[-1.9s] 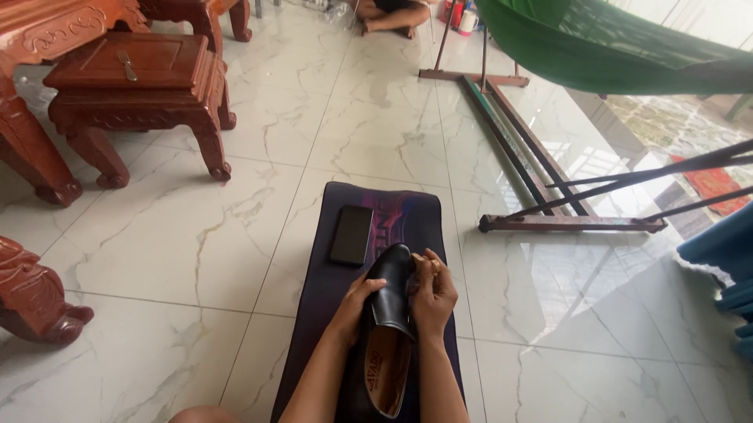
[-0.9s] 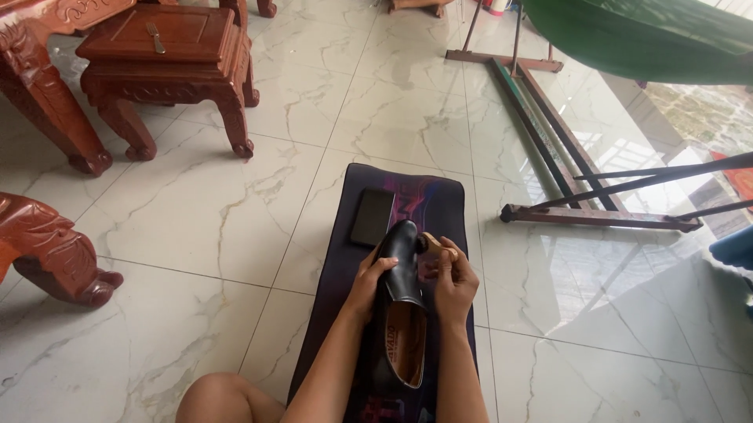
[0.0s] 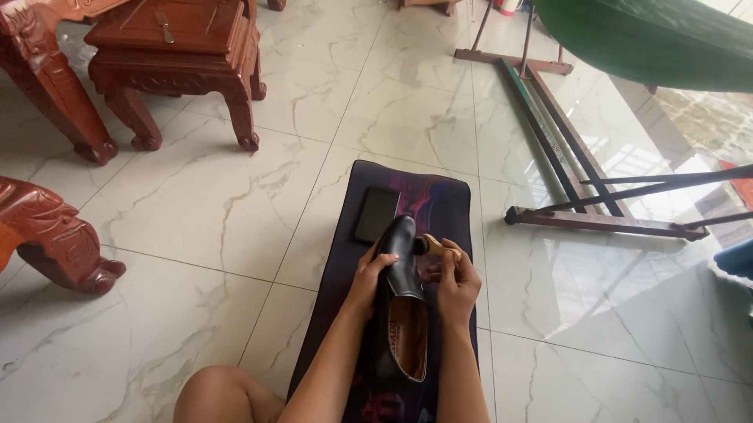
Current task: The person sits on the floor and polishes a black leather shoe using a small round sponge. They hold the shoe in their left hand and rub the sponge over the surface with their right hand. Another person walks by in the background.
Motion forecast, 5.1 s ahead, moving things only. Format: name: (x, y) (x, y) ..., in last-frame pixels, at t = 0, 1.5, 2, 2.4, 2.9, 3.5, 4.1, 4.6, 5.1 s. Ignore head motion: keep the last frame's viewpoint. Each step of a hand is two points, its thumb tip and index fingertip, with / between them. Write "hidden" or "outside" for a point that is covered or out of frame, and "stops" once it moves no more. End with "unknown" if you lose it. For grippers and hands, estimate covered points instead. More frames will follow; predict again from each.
black leather shoe: (401, 300) (399, 302) (400, 299) (402, 293) (402, 293) (400, 294) (401, 298) (397, 305) (385, 321)
small round wooden polishing brush: (429, 246) (429, 277) (429, 273) (428, 265) (429, 266) (425, 259) (431, 243) (417, 261) (422, 256)
left hand: (399, 255)/(394, 235) (387, 260)/(395, 249) (392, 254)/(388, 239) (396, 251)/(392, 237) (396, 250)/(394, 236) (395, 249)/(392, 237) (398, 252)/(395, 241) (383, 248)/(392, 239) (396, 257)/(408, 240)
right hand: (449, 250)/(443, 242) (442, 264)/(434, 272) (443, 258)/(436, 268) (434, 253)/(430, 267) (437, 252)/(431, 262) (436, 251)/(428, 250) (438, 255)/(431, 250) (434, 267)/(426, 252) (444, 259)/(434, 262)

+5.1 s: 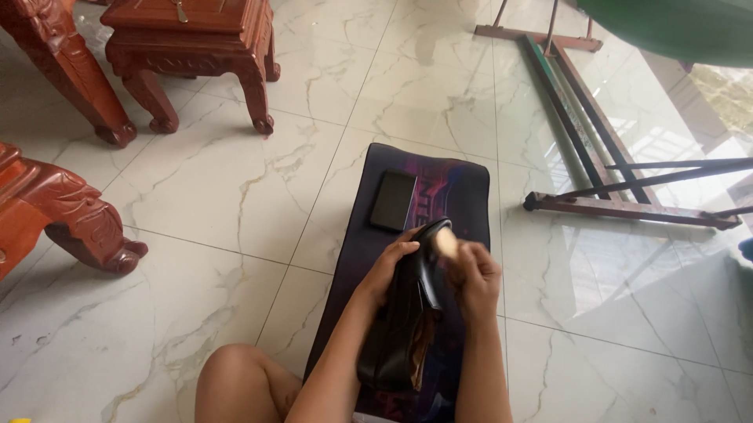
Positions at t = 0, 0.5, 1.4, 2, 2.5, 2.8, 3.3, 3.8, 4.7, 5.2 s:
small round wooden polishing brush: (445, 243) (452, 237) (459, 235) (444, 253) (447, 240) (453, 234) (449, 241) (448, 245) (442, 289) (445, 260)
right hand: (467, 247)/(457, 249) (472, 244)/(460, 252) (476, 243)/(467, 262) (462, 252)/(459, 272) (466, 244)/(457, 263) (472, 241)/(461, 265) (467, 244)/(464, 270) (468, 249)/(464, 270) (437, 264)/(439, 278) (457, 247)/(450, 275)

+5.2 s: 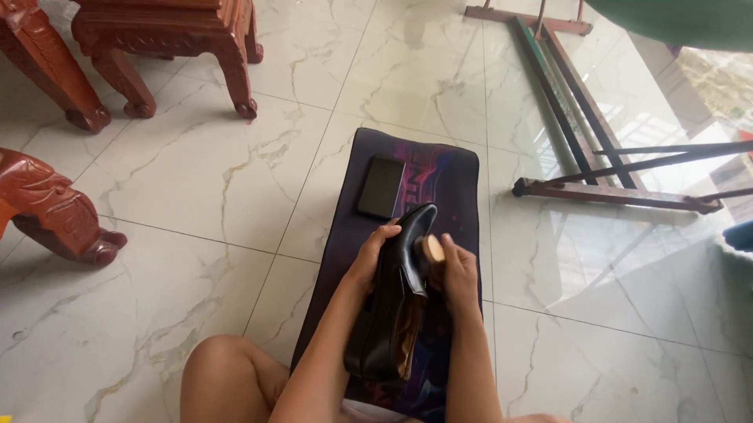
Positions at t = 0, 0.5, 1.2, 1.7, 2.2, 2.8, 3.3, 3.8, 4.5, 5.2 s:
small round wooden polishing brush: (432, 249) (435, 224) (432, 231) (419, 250) (426, 240) (422, 246) (425, 242) (420, 248) (419, 247) (439, 231)
left hand: (403, 225)/(405, 214) (403, 217)/(408, 206) (408, 223)/(411, 213) (411, 235)/(413, 225) (416, 233)/(420, 226) (410, 231)/(414, 221) (417, 234)/(422, 227) (406, 235)/(413, 228) (404, 238)/(411, 226) (410, 238)/(417, 218)

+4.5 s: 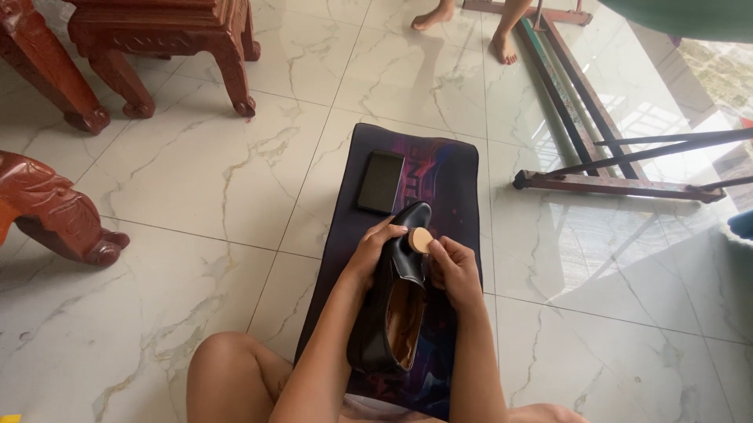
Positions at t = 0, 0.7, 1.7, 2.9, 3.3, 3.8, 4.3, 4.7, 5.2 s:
black leather shoe: (393, 289) (390, 291) (389, 294) (391, 300) stops
small round wooden polishing brush: (420, 240) (440, 224) (436, 227) (439, 230) (437, 234) (437, 234) (434, 249) (427, 274) (433, 260)
left hand: (405, 231)/(412, 219) (411, 231)/(418, 211) (397, 233)/(413, 221) (404, 245)/(422, 215) (404, 247)/(422, 220) (394, 238)/(424, 214) (403, 243)/(420, 216) stops
right hand: (436, 237)/(437, 262) (455, 228)/(449, 254) (451, 235)/(442, 252) (454, 236)/(442, 251) (452, 239)/(443, 257) (451, 239)/(444, 256) (450, 246)/(441, 261) (436, 264)/(432, 281) (443, 252)/(435, 270)

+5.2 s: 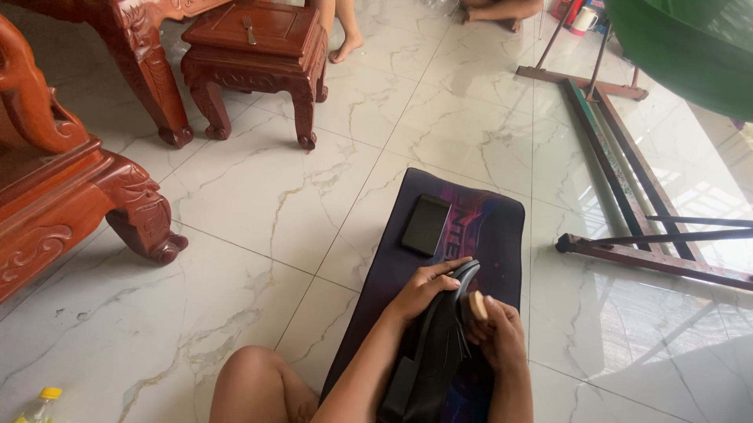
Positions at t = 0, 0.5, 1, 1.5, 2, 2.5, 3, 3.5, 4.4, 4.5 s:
black leather shoe: (434, 343) (434, 345) (431, 345) (426, 336) (423, 326) (422, 318) (423, 318) (420, 322) (425, 334) (427, 334)
small round wooden polishing brush: (476, 305) (477, 302) (476, 300) (470, 262) (467, 260) (466, 255) (465, 256) (464, 256) (468, 263) (473, 262)
left hand: (453, 284)/(470, 262) (452, 284)/(471, 263) (450, 284)/(469, 264) (440, 269)/(451, 252) (435, 255)/(444, 249) (428, 246)/(430, 255) (436, 245)/(439, 242) (436, 248)/(440, 243) (448, 262)/(451, 249) (450, 264)/(454, 251)
right hand: (488, 299)/(478, 316) (490, 296)/(479, 314) (490, 296)/(476, 308) (486, 260)/(480, 287) (479, 259)/(466, 274) (478, 257)/(465, 278) (478, 254)/(463, 274) (477, 257)/(463, 282) (485, 257)/(475, 278) (485, 258)/(477, 279)

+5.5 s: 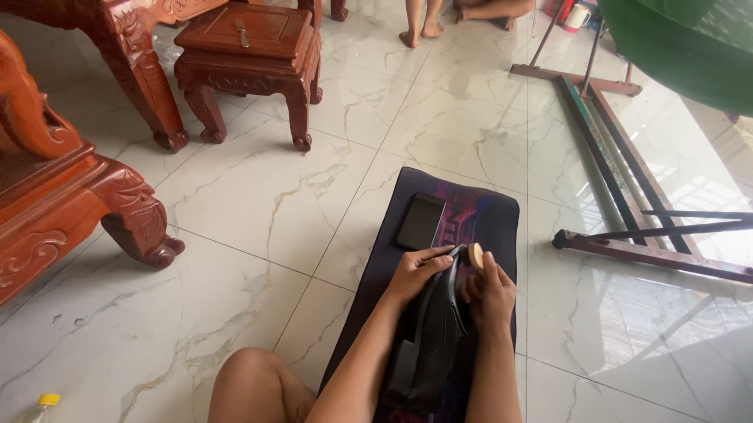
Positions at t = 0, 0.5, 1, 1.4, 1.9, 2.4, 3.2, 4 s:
small round wooden polishing brush: (474, 256) (473, 257) (468, 262) (464, 284) (464, 302) (470, 284) (475, 259) (472, 251)
right hand: (491, 254)/(481, 270) (488, 252)/(478, 267) (484, 254)/(474, 272) (472, 267)/(473, 282) (465, 278)/(471, 289) (473, 262)/(476, 275) (491, 254)/(476, 278) (491, 253)/(468, 276)

